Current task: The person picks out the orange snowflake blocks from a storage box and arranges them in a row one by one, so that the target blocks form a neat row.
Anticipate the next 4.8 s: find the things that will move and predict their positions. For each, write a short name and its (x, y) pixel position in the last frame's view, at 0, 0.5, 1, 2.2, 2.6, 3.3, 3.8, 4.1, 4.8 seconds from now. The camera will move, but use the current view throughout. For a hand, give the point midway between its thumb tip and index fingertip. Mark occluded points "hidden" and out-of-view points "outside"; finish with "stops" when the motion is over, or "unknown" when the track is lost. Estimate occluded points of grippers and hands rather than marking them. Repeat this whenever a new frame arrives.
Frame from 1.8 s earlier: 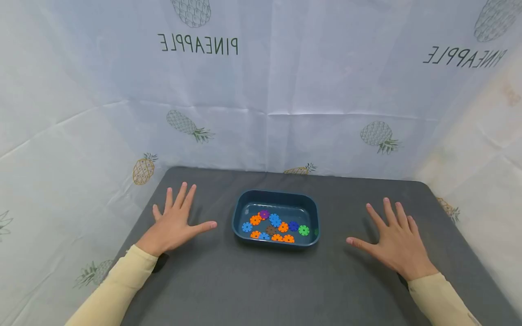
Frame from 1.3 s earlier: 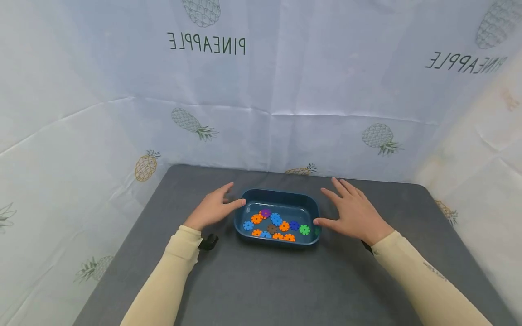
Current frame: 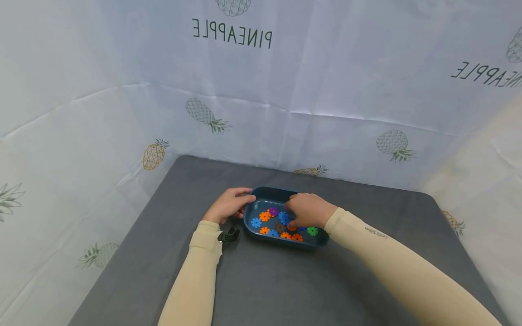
orange snowflake block: (292, 227) hidden hidden (292, 219) (297, 214) (326, 206) (336, 215) (334, 218) (333, 221)
right hand: (289, 225) (293, 232) (293, 231) (293, 224) (297, 220) (326, 209) (336, 217) (334, 220) (332, 223)

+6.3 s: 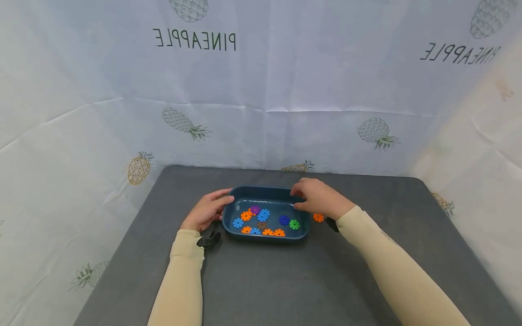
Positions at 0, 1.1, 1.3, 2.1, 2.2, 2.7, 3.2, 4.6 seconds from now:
orange snowflake block: (280, 233) (280, 233) (280, 233) (274, 225) (274, 221) (276, 209) (289, 205) (332, 215)
right hand: (293, 205) (276, 234) (274, 234) (274, 230) (274, 227) (275, 217) (286, 209) (330, 216)

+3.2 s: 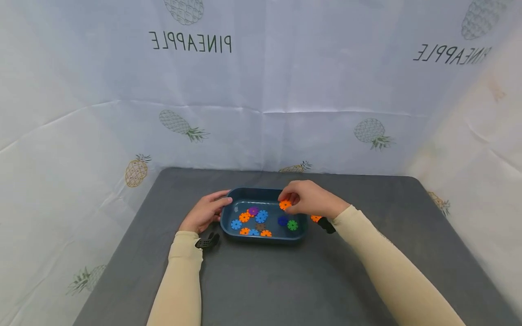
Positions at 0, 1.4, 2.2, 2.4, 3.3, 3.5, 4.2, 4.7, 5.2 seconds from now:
orange snowflake block: (285, 205) (328, 215) (326, 215) (326, 216) hidden hidden hidden hidden hidden
right hand: (283, 209) (327, 216) (325, 217) (325, 216) (272, 213) (264, 223) (261, 235) stops

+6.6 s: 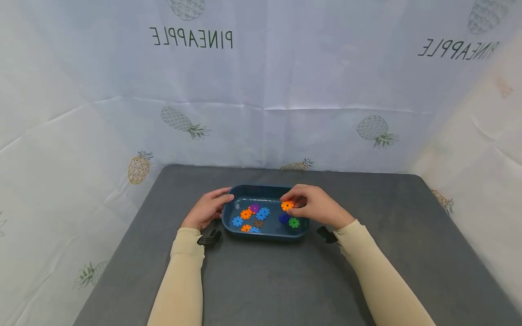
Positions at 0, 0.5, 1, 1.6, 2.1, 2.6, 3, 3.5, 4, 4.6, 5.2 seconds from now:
orange snowflake block: (287, 206) (332, 203) (340, 210) (338, 212) stops
right hand: (285, 209) (330, 205) (338, 212) (338, 214) (338, 214) (316, 200) (266, 208) (238, 230) (237, 229) (238, 227) (244, 224)

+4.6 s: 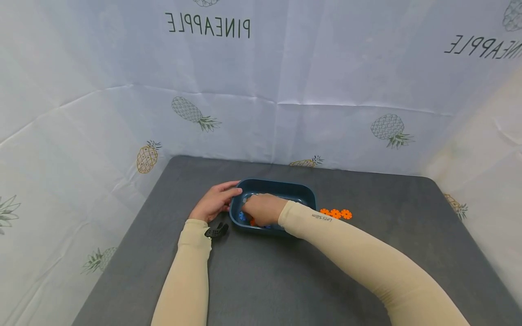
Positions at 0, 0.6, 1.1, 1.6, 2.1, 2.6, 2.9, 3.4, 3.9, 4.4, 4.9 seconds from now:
orange snowflake block: (253, 222) (256, 216) (259, 205) (262, 200) (298, 196) (345, 203) (355, 208) (360, 212) stops
right hand: (246, 223) (253, 220) (258, 211) (257, 207) (296, 199) (344, 206) (354, 210) (358, 214) (358, 214) (358, 214) (321, 189)

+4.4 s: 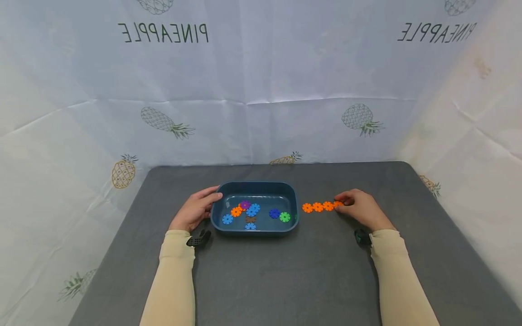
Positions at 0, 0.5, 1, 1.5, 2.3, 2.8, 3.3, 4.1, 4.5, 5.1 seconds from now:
orange snowflake block: (241, 207) (241, 207) (241, 207) (241, 205) (243, 200) (243, 198) (243, 193) (297, 185) (335, 197) (349, 201)
right hand: (337, 206) (296, 185) (238, 206) (233, 211) (240, 206) (238, 204) (237, 200) (294, 188) (332, 199) (348, 204)

